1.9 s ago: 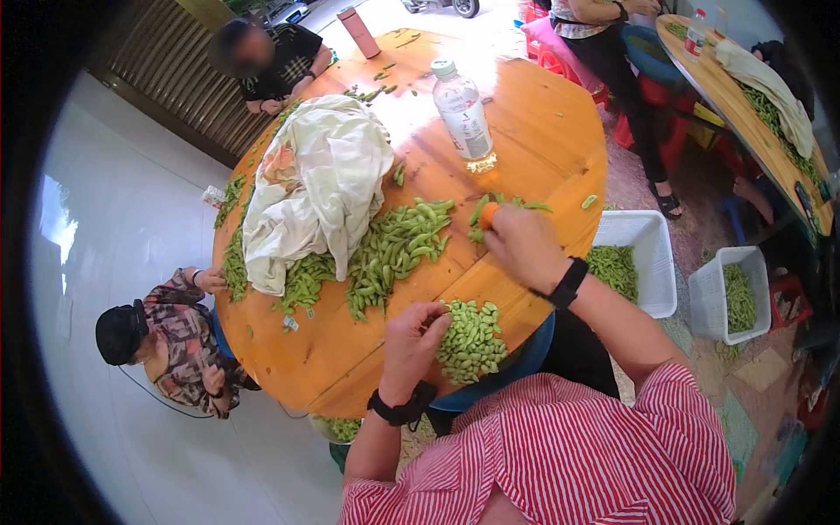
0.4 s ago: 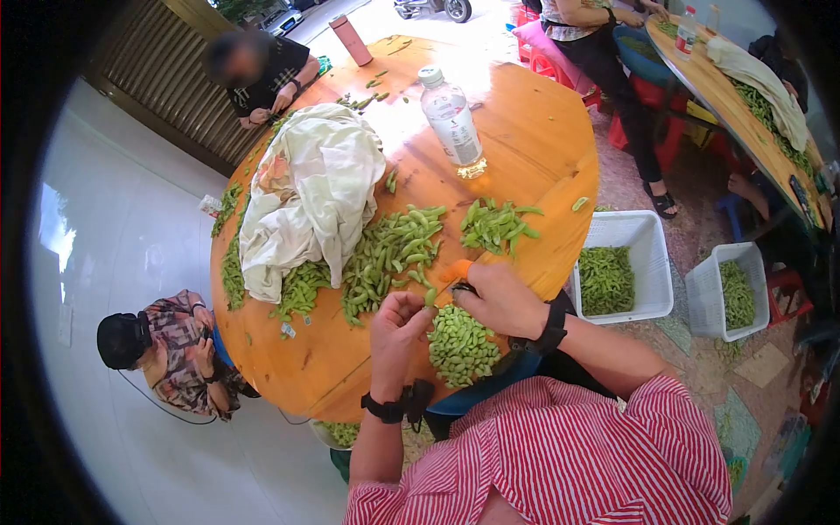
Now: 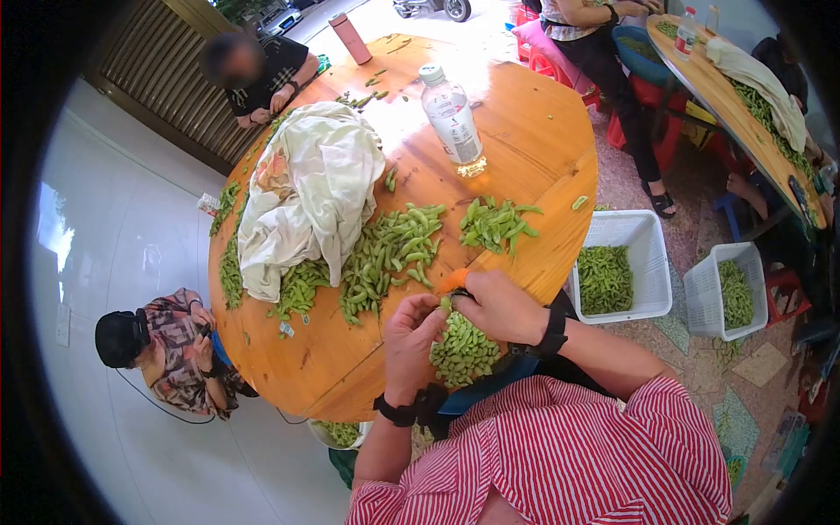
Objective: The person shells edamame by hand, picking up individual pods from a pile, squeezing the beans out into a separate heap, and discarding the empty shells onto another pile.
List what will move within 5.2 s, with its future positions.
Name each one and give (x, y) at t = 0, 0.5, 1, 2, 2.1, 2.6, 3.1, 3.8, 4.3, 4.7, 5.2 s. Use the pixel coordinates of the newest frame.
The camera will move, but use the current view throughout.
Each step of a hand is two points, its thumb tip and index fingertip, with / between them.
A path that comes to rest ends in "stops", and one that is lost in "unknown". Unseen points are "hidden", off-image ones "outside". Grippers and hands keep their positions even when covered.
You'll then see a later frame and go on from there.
small black-handled shelling knife: (459, 293) (456, 296) (457, 296) (460, 295) (461, 290) (478, 243) (457, 290) (462, 285) (466, 281) (458, 278) (450, 281)
green edamame pod: (445, 304) (444, 304) (447, 309) (435, 306) (414, 301) (434, 301) (437, 298) hidden hidden hidden hidden
left hand: (442, 311)/(436, 300) (443, 314)/(435, 303) (443, 319)/(438, 310) (418, 300)/(433, 300) (404, 297)/(418, 295) (425, 299)/(429, 294) (437, 302)/(438, 291) (430, 281)/(413, 280) (430, 281)/(435, 278) (422, 287)/(428, 284) (424, 295)/(422, 290)
right hand: (458, 301)/(450, 287) (459, 303)/(459, 293) (462, 307)/(467, 303) (456, 303)/(461, 298) (461, 298)/(461, 292) (472, 252)/(481, 241) (448, 299)/(458, 292) (487, 244)/(490, 238) (459, 285)/(453, 274) (443, 286)/(440, 282) (443, 285)/(442, 273)

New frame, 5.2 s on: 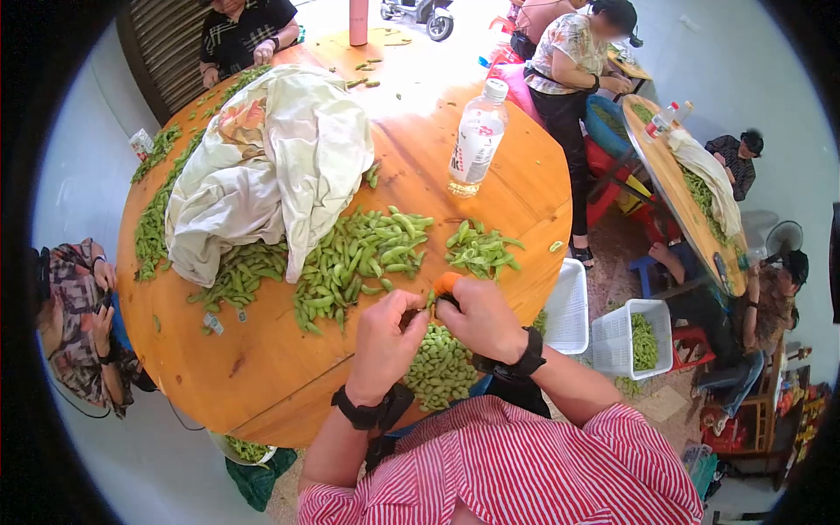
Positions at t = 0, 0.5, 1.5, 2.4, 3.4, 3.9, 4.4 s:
small black-handled shelling knife: (449, 299) (456, 301) (453, 300) (448, 309) (467, 299) (467, 320) (464, 312)
green edamame pod: (430, 301) (438, 308) (433, 307) (428, 305) (437, 305) (442, 307) (447, 306)
left hand: (424, 311)/(421, 305) (427, 315)/(427, 313) (423, 305)/(430, 314) (423, 302)/(419, 298) (432, 325)/(422, 311) (437, 320)/(431, 316) (430, 311)/(437, 311)
right hand: (442, 302)/(439, 290) (446, 307)/(441, 304) (442, 310)/(437, 312) (430, 319)/(440, 309) (445, 309)/(448, 305) (441, 307)/(440, 312) (442, 308)/(442, 312)

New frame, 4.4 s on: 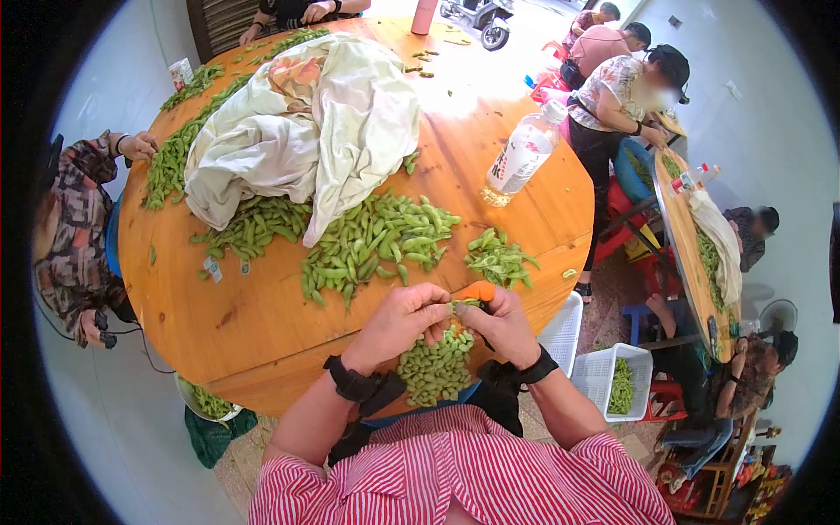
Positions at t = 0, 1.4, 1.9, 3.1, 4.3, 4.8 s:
small black-handled shelling knife: (478, 315) (491, 329) (520, 275) hidden (466, 309) (464, 312)
green edamame pod: (462, 306) (469, 307) (497, 275) hidden hidden hidden
left hand: (445, 307)/(450, 308) (447, 310)/(444, 304) (444, 327)/(439, 313) (412, 277)/(401, 271) (431, 316)/(437, 309) (437, 321)/(434, 315)
right hand: (457, 306)/(455, 310) (468, 314)/(462, 303) (493, 282)/(491, 271) (486, 273)/(484, 268) (453, 315)/(449, 304) (455, 314)/(451, 302)

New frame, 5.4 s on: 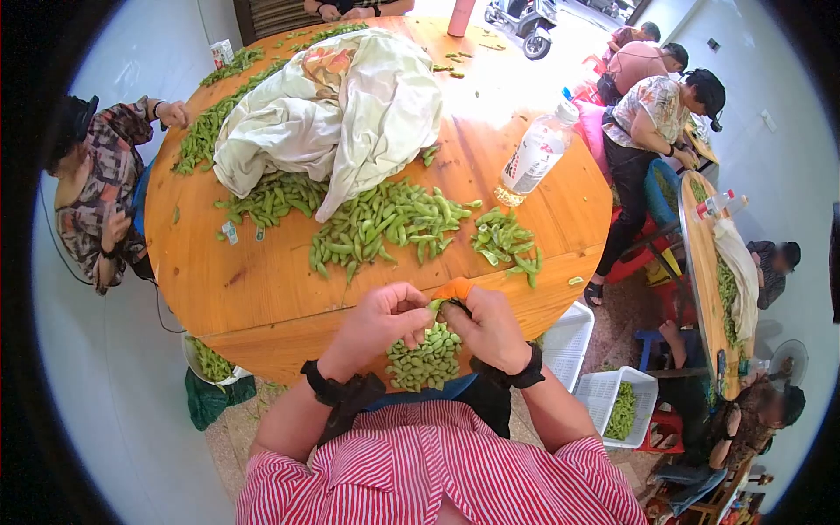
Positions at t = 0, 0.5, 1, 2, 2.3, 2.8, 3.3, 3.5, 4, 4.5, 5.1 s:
small black-handled shelling knife: (458, 304) (462, 311) (464, 318) (458, 334) (473, 329) (509, 283) (474, 315) (471, 330) (468, 334) (463, 315) (452, 316)
green edamame pod: hidden hidden hidden (420, 296) (410, 282) (435, 308) (445, 320) (443, 320) (439, 321) (434, 318) (432, 315)
left hand: (430, 312)/(430, 313) (438, 322)/(431, 317) (430, 322)/(430, 327) (419, 294)/(429, 312) (406, 274)/(424, 285) (429, 307)/(433, 312) (443, 328)/(441, 327) (442, 329)/(440, 327) (431, 318)/(442, 323) (425, 312)/(432, 316) (426, 311)/(431, 306)
right hand: (446, 310)/(444, 302) (451, 316)/(446, 305) (449, 324)/(447, 317) (447, 335)/(444, 330) (456, 332)/(456, 326) (497, 283)/(506, 280) (449, 316)/(449, 313) (446, 315)/(444, 315) (447, 309)/(443, 311) (442, 320)/(444, 312) (443, 320)/(443, 304)

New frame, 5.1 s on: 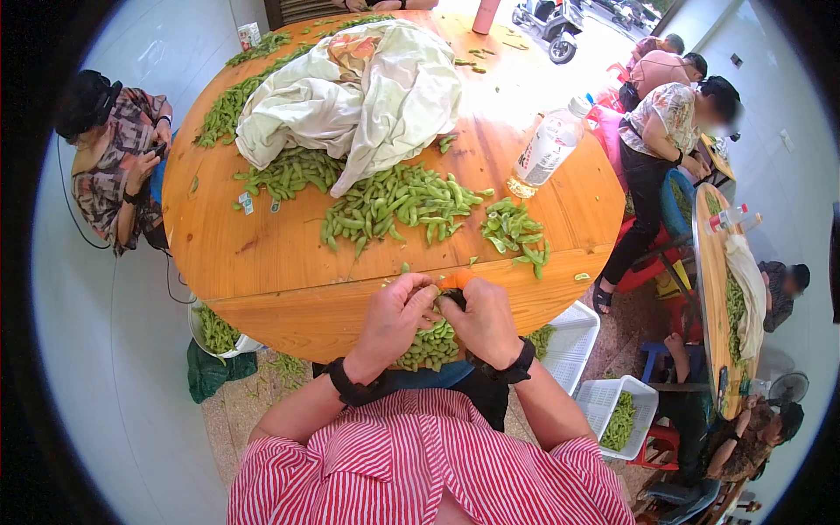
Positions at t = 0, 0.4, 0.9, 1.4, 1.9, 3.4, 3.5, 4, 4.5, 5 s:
small black-handled shelling knife: (455, 297) (459, 296) (464, 288) (534, 265) (466, 310) (461, 296) (458, 295) (459, 302) stops
left hand: (430, 288)/(435, 285) (430, 290)/(435, 286) (430, 297)/(433, 288) (403, 310)/(410, 300) (401, 278)/(402, 260) (440, 297)/(437, 291) (439, 299)/(435, 293) (434, 302)/(434, 294) (436, 297)/(433, 293) (433, 285)/(440, 292)
right hand: (446, 300)/(448, 284) (444, 301)/(449, 290) (447, 298)/(447, 290) (530, 268)/(530, 256) (459, 319)/(465, 308) (454, 298)/(458, 294) (452, 301)/(450, 287) (451, 312)/(454, 303) (449, 305)/(455, 300) (445, 304)/(449, 295)

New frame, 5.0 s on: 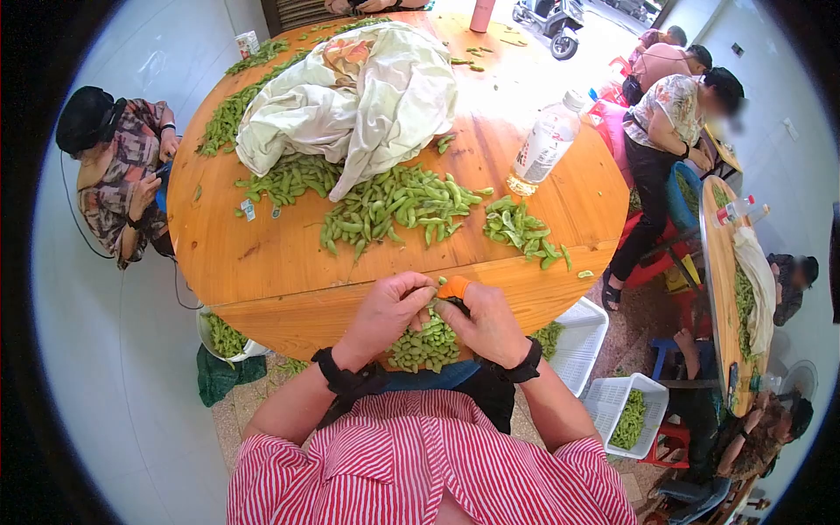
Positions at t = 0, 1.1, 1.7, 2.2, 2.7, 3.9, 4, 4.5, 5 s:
small black-handled shelling knife: (457, 303) (457, 291) (445, 298) (447, 299) (449, 300) (458, 295) (459, 297) (473, 281) (485, 268)
green edamame pod: hidden hidden (431, 293) (436, 291) (438, 288) (436, 291) (438, 293) (434, 294) (476, 272)
left hand: (430, 287)/(438, 293) (376, 261)/(371, 252) (427, 301)/(421, 296) (431, 306)/(427, 298) (433, 305)/(432, 293) (427, 284)/(429, 298) (430, 285)/(431, 298) (433, 288)/(433, 294) (420, 294)/(416, 289)
right hand: (443, 306)/(446, 297) (452, 293)/(449, 281) (445, 302)/(446, 293) (444, 307)/(449, 299) (450, 303)/(452, 297) (437, 304)/(443, 289) (439, 304)/(440, 287) (439, 303)/(450, 296) (475, 269)/(475, 257)

